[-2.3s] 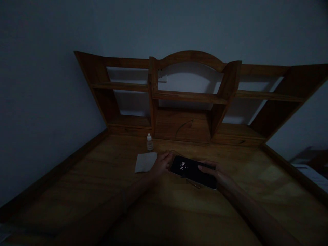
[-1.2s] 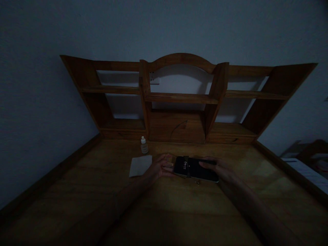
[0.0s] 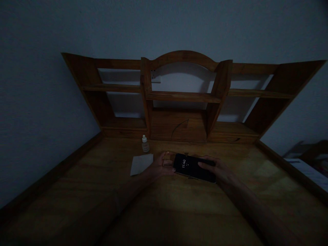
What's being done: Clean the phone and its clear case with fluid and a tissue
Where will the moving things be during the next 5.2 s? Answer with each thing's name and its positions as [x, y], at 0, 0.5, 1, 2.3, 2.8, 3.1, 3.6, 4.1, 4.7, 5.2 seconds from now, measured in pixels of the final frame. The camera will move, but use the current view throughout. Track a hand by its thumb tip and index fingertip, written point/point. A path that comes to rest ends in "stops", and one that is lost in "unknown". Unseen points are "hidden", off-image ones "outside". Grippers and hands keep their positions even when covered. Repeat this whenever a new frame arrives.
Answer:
black smartphone: [195, 167] [194, 169] [193, 169] [188, 170] [190, 171] [189, 171] [188, 172] [186, 170] [183, 168] [185, 170]
left hand: [176, 171]/[172, 154] [176, 166]/[173, 156] [170, 156]/[173, 156] [168, 151]/[181, 158] [178, 159]/[180, 159] [182, 174]/[179, 161] [179, 173]/[178, 161] [176, 159]/[177, 153] [173, 156]/[173, 150] [175, 158]/[174, 149]
right hand: [199, 163]/[198, 159] [199, 164]/[198, 158] [199, 163]/[198, 159] [194, 165]/[194, 161] [196, 165]/[196, 162] [194, 164]/[195, 164] [205, 155]/[211, 168] [198, 178]/[186, 165] [196, 191]/[188, 158] [194, 174]/[187, 166]

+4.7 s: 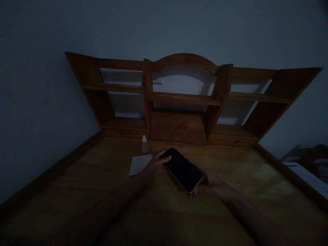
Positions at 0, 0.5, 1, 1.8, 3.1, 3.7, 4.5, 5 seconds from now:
black smartphone: [182, 169] [184, 172] [181, 173] [182, 169] [179, 169] [180, 171] [184, 186] [184, 187]
clear phone case: [182, 171] [184, 173] [181, 174] [182, 170] [179, 171] [180, 173] [184, 189] [184, 190]
left hand: [172, 157]/[172, 152] [175, 159]/[174, 151] [168, 152]/[170, 153] [165, 149]/[171, 152] [166, 152]/[169, 154] [169, 152]/[171, 154] [179, 168]/[178, 162] [180, 169]/[179, 163]
right hand: [195, 193]/[187, 160] [193, 175]/[186, 168] [196, 170]/[186, 180] [197, 187]/[191, 180] [190, 172]/[182, 175] [189, 172]/[186, 181] [187, 173]/[182, 176] [187, 173]/[184, 180]

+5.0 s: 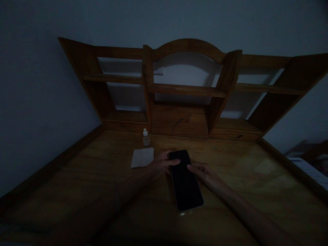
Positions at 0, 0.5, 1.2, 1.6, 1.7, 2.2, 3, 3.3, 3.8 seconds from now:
black smartphone: [186, 180] [185, 176] [187, 163] [187, 163] [187, 162] [187, 160] [186, 161] [187, 162] [185, 165]
clear phone case: [186, 182] [185, 178] [187, 165] [187, 164] [187, 164] [187, 161] [186, 162] [187, 163] [185, 166]
left hand: [181, 162]/[180, 156] [181, 158]/[180, 153] [183, 164]/[182, 162] [185, 164]/[182, 160] [184, 164]/[183, 159] [186, 170]/[182, 156] [185, 168]/[181, 155] [185, 172]/[182, 157] [182, 159]/[182, 158]
right hand: [189, 166]/[185, 173] [189, 167]/[185, 168] [190, 163]/[186, 158] [190, 163]/[187, 158] [191, 162]/[187, 158] [190, 169]/[188, 156] [189, 172]/[187, 155] [191, 165]/[188, 155] [192, 163]/[189, 161]

